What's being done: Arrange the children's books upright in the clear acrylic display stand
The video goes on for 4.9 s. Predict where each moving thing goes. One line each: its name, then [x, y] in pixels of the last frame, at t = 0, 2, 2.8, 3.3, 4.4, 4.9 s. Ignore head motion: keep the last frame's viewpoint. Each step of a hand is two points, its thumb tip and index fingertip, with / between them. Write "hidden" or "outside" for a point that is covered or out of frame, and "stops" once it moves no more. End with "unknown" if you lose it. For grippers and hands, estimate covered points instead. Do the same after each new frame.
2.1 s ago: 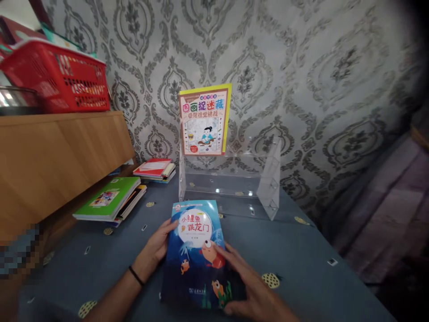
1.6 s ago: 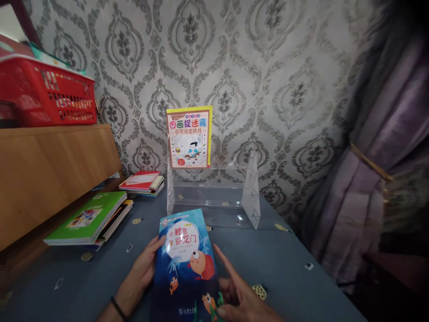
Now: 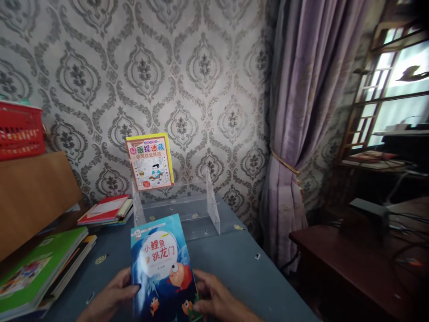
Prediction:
blue children's book with orange fish: [162, 268] [162, 269] [160, 270] [160, 270] [154, 206] [149, 156]
left hand: [140, 286]/[147, 275] [136, 282]/[143, 277] [137, 284]/[146, 275] [138, 284]/[145, 277] [136, 219]/[137, 217] [133, 169]/[134, 162]
right hand: [191, 314]/[178, 280] [186, 293]/[177, 278] [184, 301]/[174, 281] [183, 301]/[175, 280] [176, 228]/[173, 211] [165, 179]/[164, 168]

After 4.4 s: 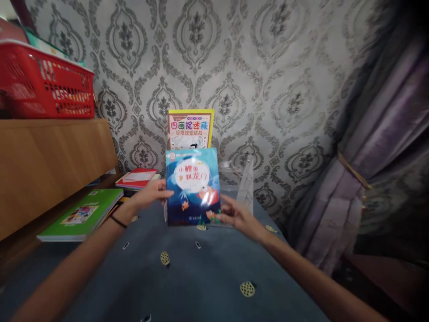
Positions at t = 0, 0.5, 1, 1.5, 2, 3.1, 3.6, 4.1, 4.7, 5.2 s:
blue children's book with orange fish: [193, 186] [194, 132] [189, 144] [189, 152] [188, 159] stops
left hand: [176, 195]/[175, 193] [176, 144]/[176, 137] [175, 154]/[176, 147] [172, 158]/[172, 156] [171, 162]/[170, 159] [169, 159]/[168, 159] stops
right hand: [215, 214]/[210, 195] [206, 161]/[205, 149] unknown

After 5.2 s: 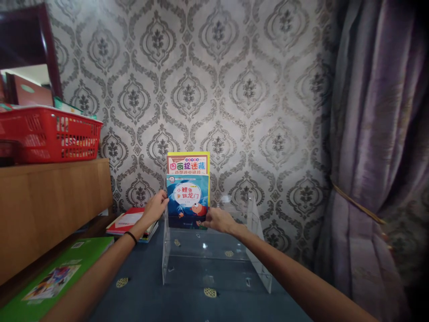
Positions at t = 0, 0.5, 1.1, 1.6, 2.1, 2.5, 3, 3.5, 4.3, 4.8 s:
green Journey to the West book: [56, 279] [56, 279] [56, 279] [56, 279] [56, 279] [56, 279] [59, 275] [57, 278] [61, 287] outside
left hand: [167, 199]/[166, 201] [167, 200]/[167, 199] [167, 203]/[166, 200] [166, 206]/[166, 202] [164, 210]/[166, 206] [136, 235]/[136, 230] [53, 276]/[24, 289] [49, 278]/[19, 290] outside/[54, 294] outside
right hand: [200, 223]/[208, 227] [206, 218]/[207, 221] [208, 218]/[206, 219] [208, 220]/[205, 218] [207, 220]/[206, 216] [207, 226]/[206, 223] [183, 296]/[177, 296] outside outside outside/[141, 319]

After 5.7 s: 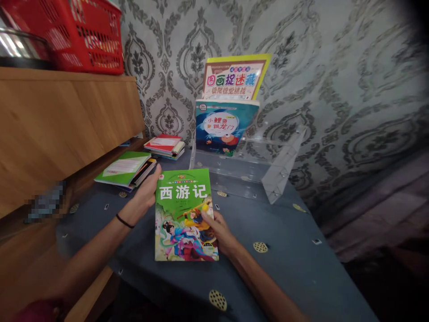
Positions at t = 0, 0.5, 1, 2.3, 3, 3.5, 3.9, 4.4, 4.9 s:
green Journey to the West book: [185, 214] [193, 216] [195, 217] [194, 221] [195, 219] [196, 225] [200, 224] stops
left hand: [162, 165]/[171, 171] [178, 181]/[187, 186] [179, 187]/[192, 193] [183, 190]/[192, 195] [181, 188]/[191, 192] [184, 202]/[188, 195] [180, 202]/[179, 187] [181, 202]/[183, 188] [182, 202]/[184, 189]
right hand: [200, 211]/[193, 213] [208, 207]/[201, 209] [212, 204]/[203, 209] [209, 210]/[209, 206] [219, 206]/[211, 206] [219, 212]/[215, 207] [184, 206]/[177, 192] [186, 203]/[183, 191] [211, 205]/[209, 193]

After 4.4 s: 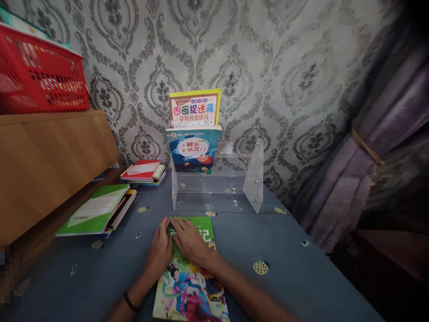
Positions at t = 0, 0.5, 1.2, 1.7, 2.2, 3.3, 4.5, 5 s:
left hand: [168, 236]/[168, 218] [169, 235]/[169, 219] [196, 231]/[210, 222] [206, 263]/[219, 256] [207, 312]/[232, 303] [166, 222]/[173, 216] [177, 234]/[181, 228] [171, 225]/[169, 221]
right hand: [174, 236]/[168, 221] [201, 231]/[196, 217] [216, 218]/[205, 211] [216, 217]/[205, 211] [212, 218]/[204, 212] [169, 253]/[160, 243] [211, 266]/[204, 246] [209, 268]/[205, 246]

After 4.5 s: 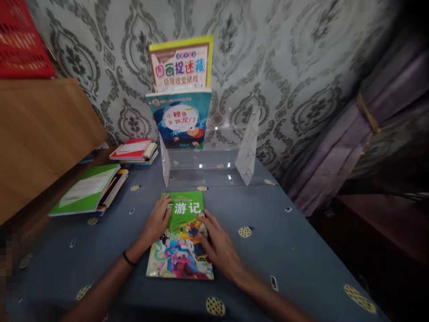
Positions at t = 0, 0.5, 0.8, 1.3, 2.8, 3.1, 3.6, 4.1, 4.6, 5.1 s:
green Journey to the West book: [181, 233] [181, 229] [182, 228] [186, 237] stops
left hand: [169, 208]/[173, 203] [163, 200]/[161, 197] [167, 200]/[169, 201] [165, 199]/[169, 200] [167, 209]/[163, 194] [164, 210]/[160, 194] [166, 210]/[168, 201] [166, 210]/[168, 200] [202, 227]/[209, 218] [218, 289]/[225, 275]
right hand: [200, 234]/[194, 217] [200, 235]/[196, 217] [201, 230]/[206, 208] [203, 218]/[195, 217] [189, 218]/[182, 208] [168, 208]/[166, 202] [181, 204]/[182, 201] [205, 204]/[203, 197] stops

